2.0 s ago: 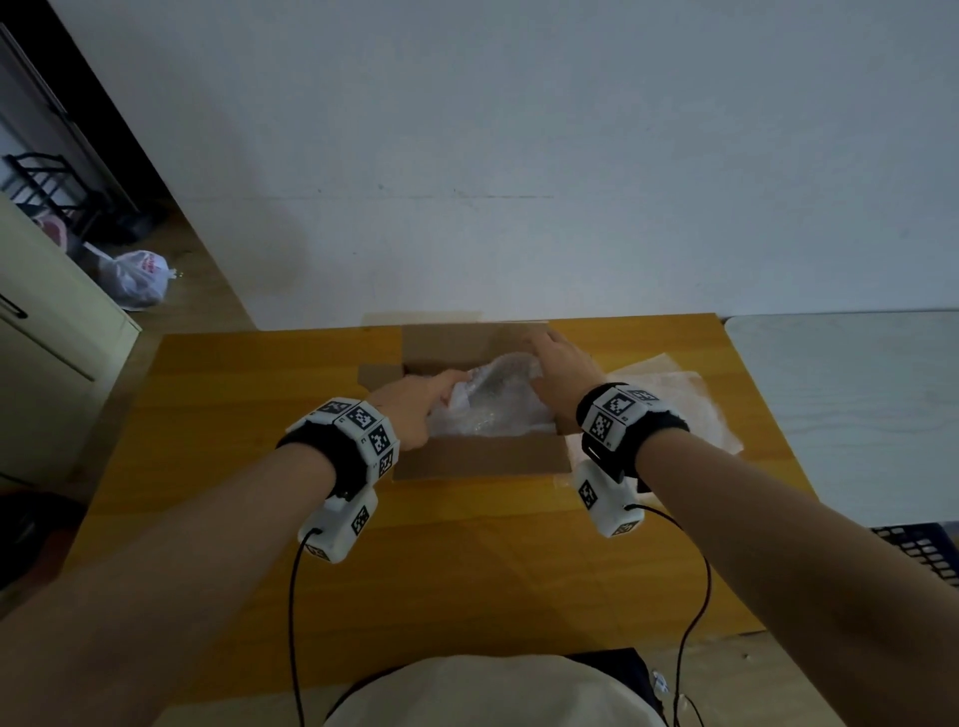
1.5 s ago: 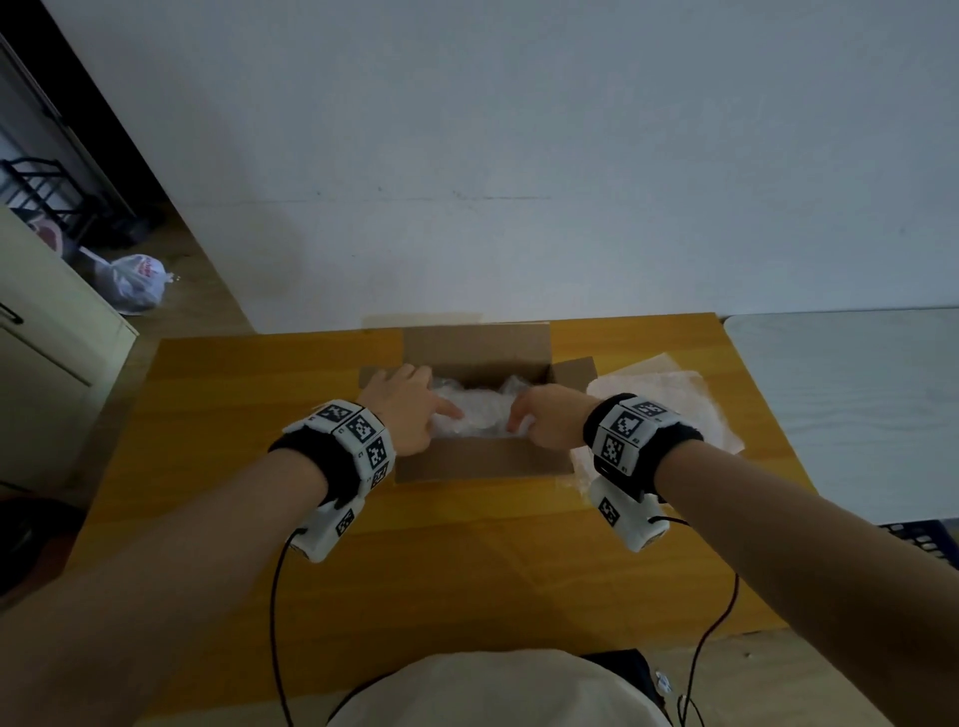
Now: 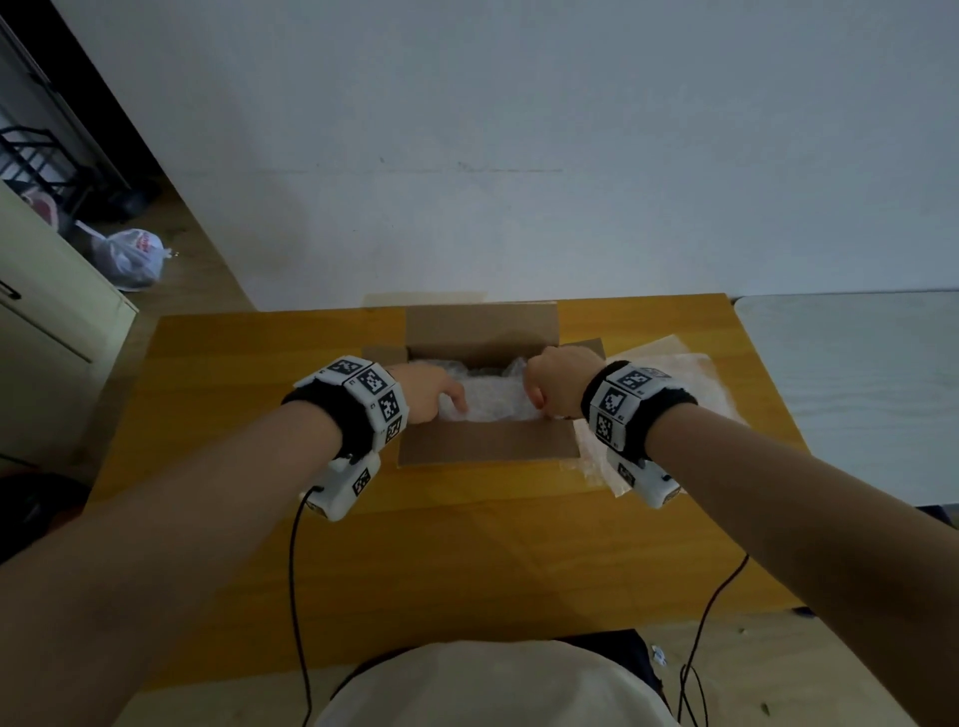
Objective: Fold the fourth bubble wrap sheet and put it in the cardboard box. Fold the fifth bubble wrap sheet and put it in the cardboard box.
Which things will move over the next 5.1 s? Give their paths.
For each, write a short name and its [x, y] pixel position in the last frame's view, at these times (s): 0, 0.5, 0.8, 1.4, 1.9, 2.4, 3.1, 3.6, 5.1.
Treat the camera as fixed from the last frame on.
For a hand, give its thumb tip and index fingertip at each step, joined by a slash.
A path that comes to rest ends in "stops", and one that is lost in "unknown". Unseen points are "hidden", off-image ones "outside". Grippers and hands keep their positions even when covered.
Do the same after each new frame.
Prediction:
clear bubble wrap sheet: [686, 385] [686, 385] [686, 385] [686, 385] [686, 385] [686, 385] [686, 385] [686, 385] [745, 387]
left hand: [434, 393]/[467, 404] [440, 391]/[467, 393] [452, 387]/[475, 378] [446, 413]/[443, 361] [448, 393]/[444, 357] [441, 392]/[435, 389] [573, 355]/[580, 340] [670, 418]/[672, 399] [693, 346]/[692, 351]
right hand: [551, 395]/[556, 406] [552, 391]/[544, 393] [525, 390]/[511, 375] [512, 388]/[513, 361] [505, 405]/[517, 399] [517, 408]/[512, 365] [610, 382]/[614, 346] [702, 430]/[700, 397] [787, 361]/[784, 368]

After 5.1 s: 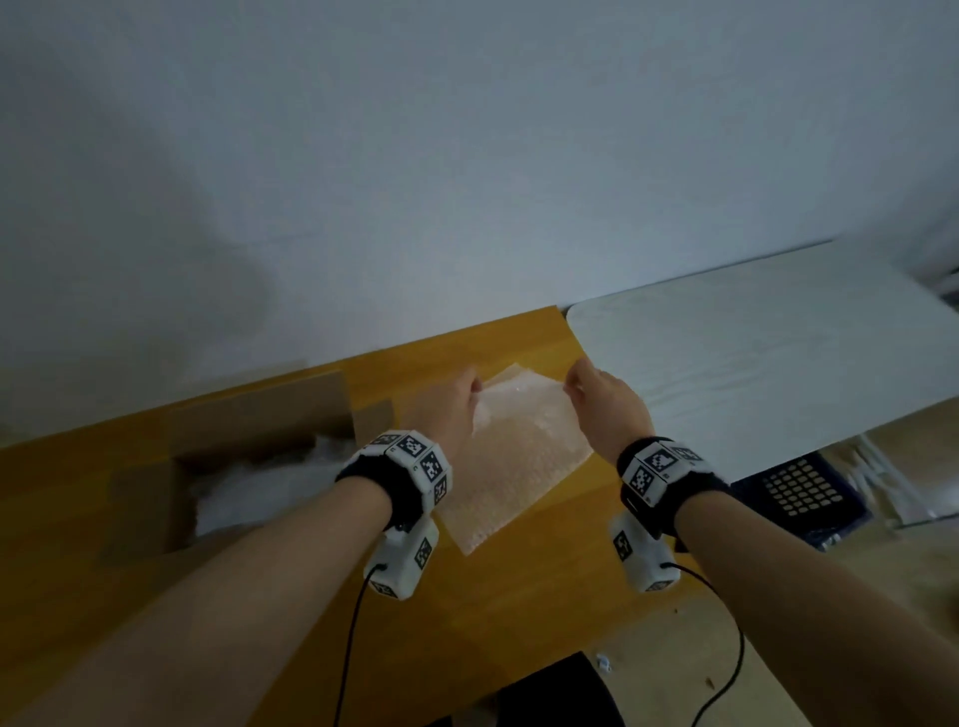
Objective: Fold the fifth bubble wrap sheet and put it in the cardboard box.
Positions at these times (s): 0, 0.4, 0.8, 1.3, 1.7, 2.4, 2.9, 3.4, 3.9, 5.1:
clear bubble wrap sheet: [518, 426] [438, 350] [270, 413] [235, 459] [250, 456] [240, 480] [252, 477] [267, 479] [246, 483] [272, 481]
left hand: [476, 389]/[479, 392] [381, 321]/[389, 319] [185, 407]/[208, 391] [194, 507]/[238, 454] [232, 495]/[264, 459] [240, 479]/[223, 424] [237, 498]/[190, 465] [242, 497]/[276, 448] [198, 479]/[226, 449] [250, 484]/[280, 466]
right hand: [571, 382]/[574, 387] [506, 316]/[509, 322] [345, 382]/[340, 383] [328, 453]/[290, 431] [318, 476]/[309, 458] [297, 442]/[260, 398] [313, 465]/[289, 437] [309, 455]/[287, 435] [277, 489]/[286, 448] [305, 485]/[321, 437]

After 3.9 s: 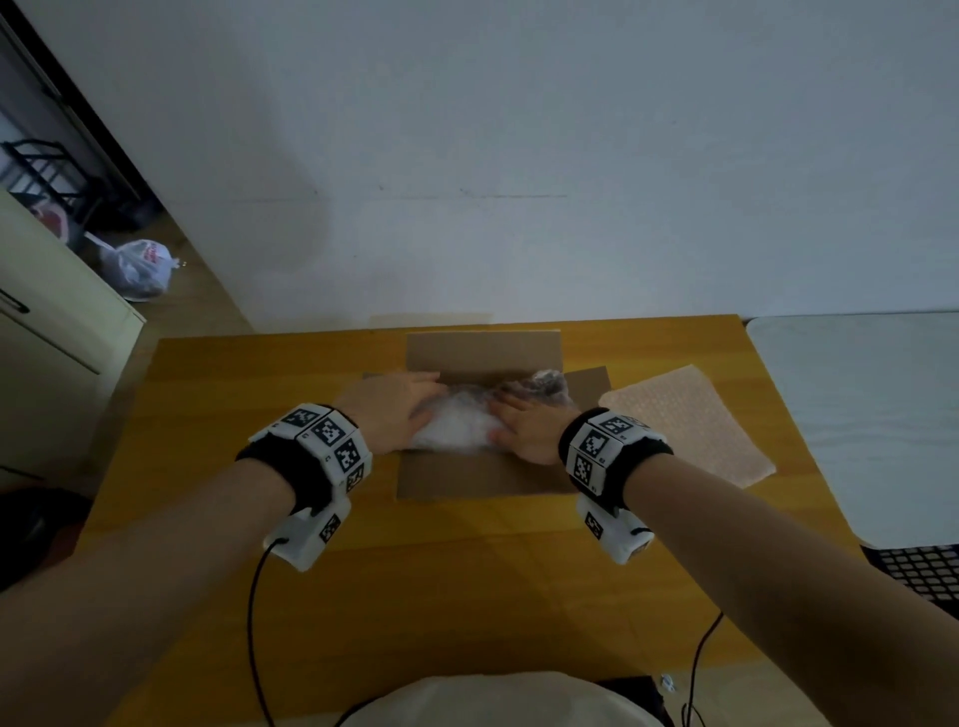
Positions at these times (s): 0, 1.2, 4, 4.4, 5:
clear bubble wrap sheet: [472, 417] [496, 421] [500, 422] [491, 422] [521, 422]
left hand: [439, 402]/[454, 382] [472, 418]/[489, 409] [490, 441]/[498, 397] [470, 432]/[480, 394] [505, 431]/[531, 394]
right hand: [488, 429]/[488, 394] [522, 432]/[530, 392] [524, 439]/[523, 386] [535, 434]/[538, 423] [563, 422]/[551, 417]

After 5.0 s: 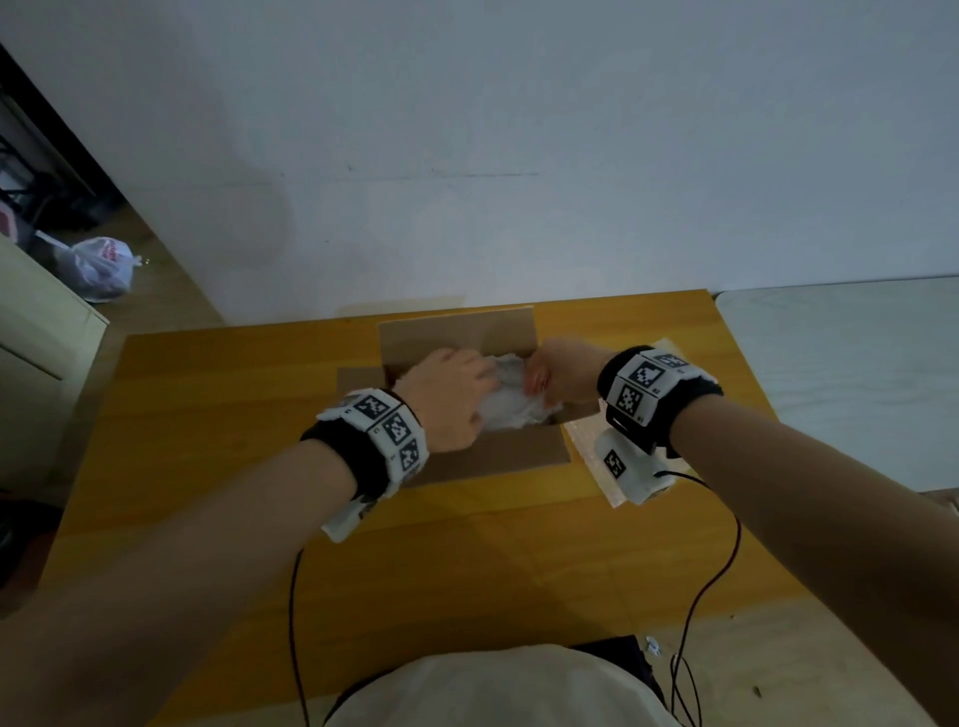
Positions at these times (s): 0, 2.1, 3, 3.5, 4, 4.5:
clear bubble wrap sheet: [502, 399] [460, 404] [450, 404] [457, 403] [464, 404] [473, 402]
left hand: [486, 408]/[510, 371] [408, 424]/[407, 392] [404, 426]/[374, 426] [400, 427]/[394, 439] [417, 413]/[473, 376] [440, 413]/[463, 387]
right hand: [543, 397]/[531, 393] [520, 410]/[496, 385] [520, 417]/[481, 381] [520, 417]/[483, 382] [516, 414]/[486, 381] [513, 407]/[493, 386]

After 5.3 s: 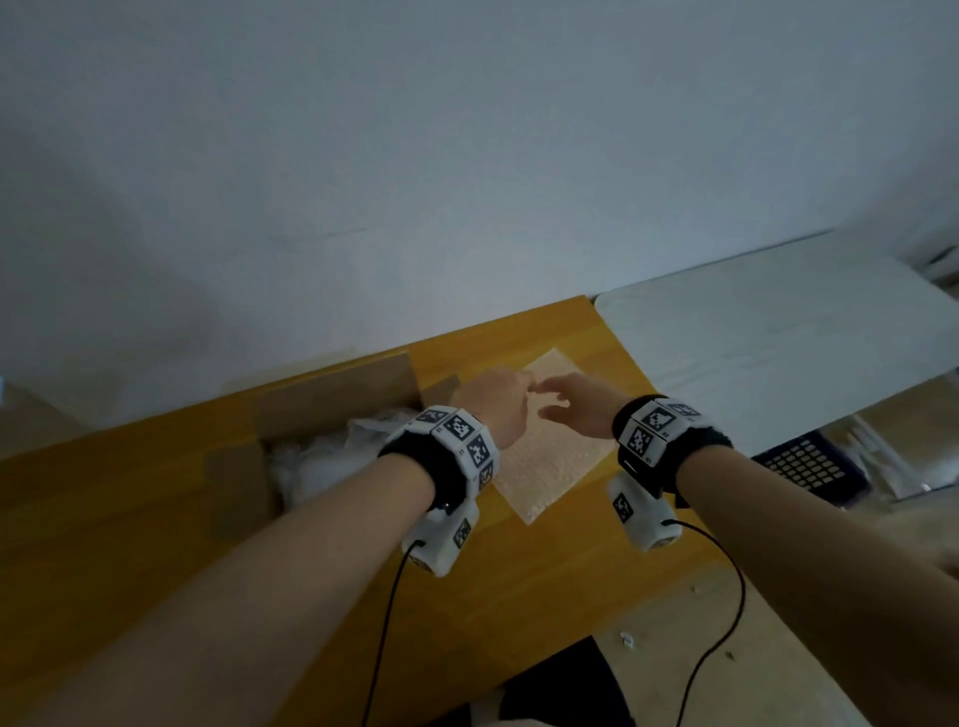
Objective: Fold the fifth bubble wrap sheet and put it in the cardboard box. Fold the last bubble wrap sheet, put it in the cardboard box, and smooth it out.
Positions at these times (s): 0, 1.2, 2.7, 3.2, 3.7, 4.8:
clear bubble wrap sheet: [548, 450] [556, 410] [333, 438] [336, 428] [329, 439] [338, 433]
left hand: [520, 390]/[531, 380] [532, 439]/[548, 423] [282, 460]/[278, 443] [312, 494]/[325, 500] [236, 518]/[286, 506] [302, 482]/[276, 513]
right hand: [536, 407]/[532, 385] [597, 409]/[592, 405] [383, 430]/[395, 403] [409, 456]/[395, 466] [429, 438]/[424, 457] [422, 456]/[433, 466]

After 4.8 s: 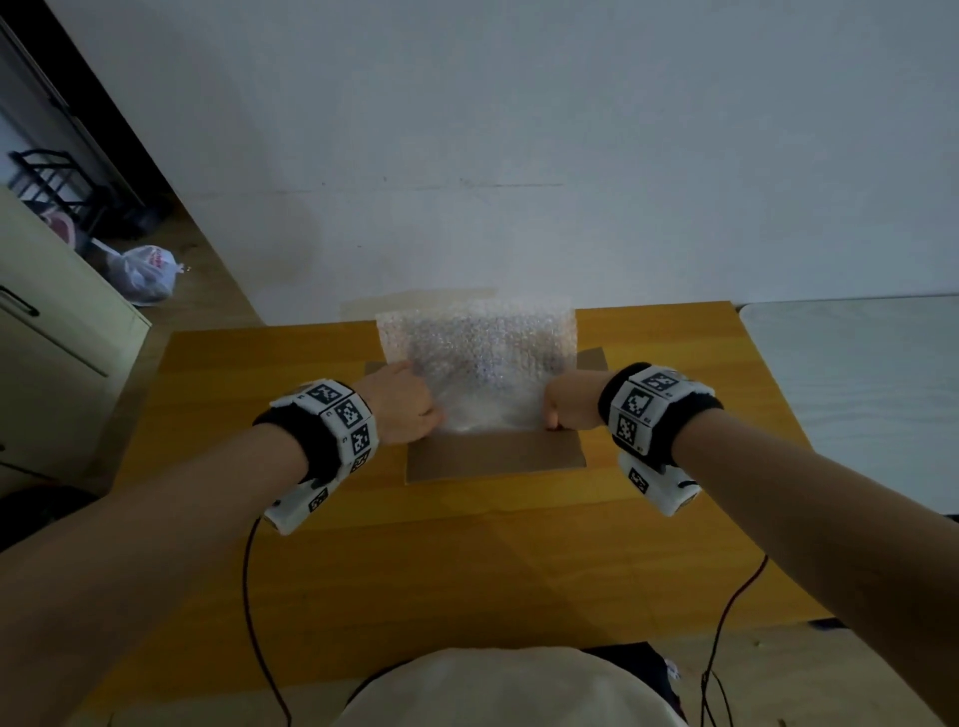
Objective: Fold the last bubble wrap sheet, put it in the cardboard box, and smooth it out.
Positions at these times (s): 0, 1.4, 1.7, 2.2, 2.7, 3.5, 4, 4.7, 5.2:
clear bubble wrap sheet: [484, 372] [488, 374] [489, 383] [490, 392] [497, 391] [469, 391] [480, 394] [485, 398] [495, 399]
left hand: [445, 407]/[413, 429] [450, 338]/[449, 317] [431, 329]/[441, 330] [442, 398]/[467, 363] [483, 398]/[479, 377] [431, 401]/[411, 363] [454, 409]/[437, 376] [457, 416]/[439, 378] [468, 414]/[452, 382]
right hand: [556, 413]/[562, 427] [557, 344]/[540, 332] [573, 362]/[555, 353] [545, 391]/[525, 376] [523, 407]/[525, 383] [483, 410]/[481, 379] [487, 418]/[484, 383] [483, 404]/[536, 377] [535, 405]/[539, 401]

